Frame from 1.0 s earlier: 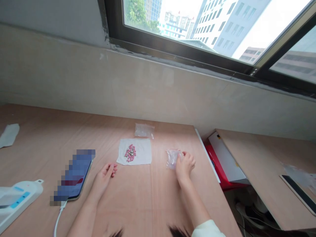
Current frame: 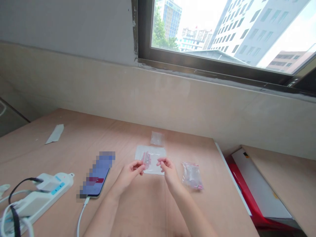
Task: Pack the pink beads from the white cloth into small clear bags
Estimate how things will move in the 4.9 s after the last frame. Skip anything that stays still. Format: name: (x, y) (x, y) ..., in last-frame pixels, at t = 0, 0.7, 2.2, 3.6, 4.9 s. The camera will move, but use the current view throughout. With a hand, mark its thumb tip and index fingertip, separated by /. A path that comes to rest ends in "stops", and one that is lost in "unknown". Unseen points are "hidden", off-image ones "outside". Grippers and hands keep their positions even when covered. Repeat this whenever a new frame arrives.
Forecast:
small clear zip bag: (152, 162) (150, 164) (139, 161) (137, 161) (138, 158)
left hand: (146, 165)/(146, 166) (148, 164)/(143, 169) (141, 167)/(140, 155) (140, 166)/(138, 155) (141, 164)/(140, 153)
right hand: (161, 162)/(159, 161) (150, 164)/(151, 166) (153, 162)/(151, 163) (150, 161)/(149, 160) (152, 160)/(152, 156)

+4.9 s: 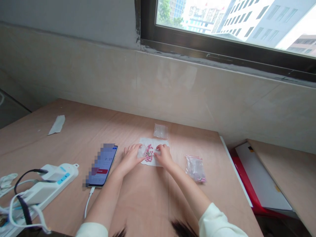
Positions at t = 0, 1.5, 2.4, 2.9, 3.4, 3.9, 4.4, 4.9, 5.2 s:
small clear zip bag: (141, 152) (143, 154) (144, 153) (150, 157) (151, 158) (151, 161) (155, 161) (195, 167) (196, 168)
left hand: (144, 157)/(143, 146) (146, 158)/(144, 148) (147, 157)/(144, 145) (145, 151)/(146, 153) (149, 153)/(149, 158) (149, 157)/(149, 163) (152, 153)/(154, 153) (141, 164)/(141, 164) (140, 164)/(141, 165)
right hand: (155, 153)/(155, 149) (151, 149)/(149, 148) (146, 154)/(146, 155) (156, 153)/(158, 154) (155, 154)/(156, 156) (154, 157)/(156, 161) (162, 159)/(161, 161) (201, 164)/(204, 163) (177, 147)/(178, 141)

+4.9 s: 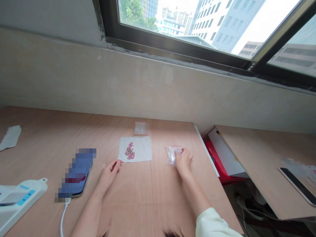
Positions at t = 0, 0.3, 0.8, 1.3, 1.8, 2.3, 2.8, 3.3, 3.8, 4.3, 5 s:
small clear zip bag: (141, 128) (141, 128) (148, 127) (132, 152) (133, 151) (130, 152) (128, 148) (122, 151) (120, 151) (117, 150) (115, 151)
left hand: (121, 162)/(123, 163) (121, 163)/(123, 164) (121, 163)/(123, 166) (127, 162)/(126, 160) (128, 155)/(125, 156) (132, 155)/(132, 158) (130, 153)/(130, 157) (124, 154)/(126, 147) (125, 157)/(124, 146) (123, 153)/(121, 146) (120, 153)/(118, 146)
right hand: (178, 152)/(181, 150) (157, 141)/(157, 135) (154, 132)/(150, 130) (143, 155)/(141, 153) (141, 147)/(140, 145) (131, 153)/(132, 155) (130, 152)/(132, 154) (130, 155)/(131, 156) (128, 145)/(128, 149) (132, 144)/(132, 145) (130, 144)/(129, 144)

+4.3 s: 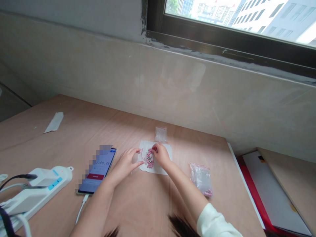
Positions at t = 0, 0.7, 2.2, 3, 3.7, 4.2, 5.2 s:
right hand: (153, 150)/(152, 151) (150, 150)/(149, 150) (148, 151)/(147, 149) (149, 154)/(149, 155) (147, 155)/(146, 154) (148, 149)/(148, 148) (155, 156)/(153, 153)

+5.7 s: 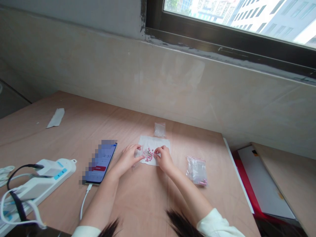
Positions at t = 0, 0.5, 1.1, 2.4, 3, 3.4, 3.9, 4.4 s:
small clear zip bag: (139, 153) (139, 153) (144, 157) (148, 159) (189, 168) (198, 170) stops
small clear zip bag: hidden hidden (160, 130) (160, 130) (160, 130) (160, 130) (160, 129) (160, 141)
left hand: (144, 156)/(143, 148) (144, 155)/(143, 147) (146, 157)/(143, 147) (147, 154)/(148, 156) (142, 156)/(142, 156) (139, 162)/(140, 161) (138, 161)/(140, 164) (140, 157)/(141, 155)
right hand: (156, 154)/(154, 154) (160, 154)/(157, 153) (149, 155)/(147, 155) (150, 153)/(152, 156) (190, 162)/(190, 163) (205, 164)/(210, 163) (163, 138)/(159, 136) (166, 143)/(161, 145)

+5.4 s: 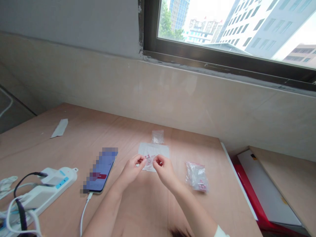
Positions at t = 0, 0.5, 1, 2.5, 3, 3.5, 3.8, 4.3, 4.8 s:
small clear zip bag: (149, 163) (145, 163) (140, 161) stops
left hand: (146, 159)/(146, 163) (141, 166)/(148, 154) (143, 168)/(142, 156) (141, 166)/(139, 155) stops
right hand: (155, 162)/(156, 165) (152, 167)/(153, 171) (153, 158)/(151, 157) (150, 156)/(149, 156) (149, 156)/(149, 158) (149, 159)/(149, 160) (148, 158)/(148, 158) (149, 159)/(149, 158) (152, 160)/(152, 159)

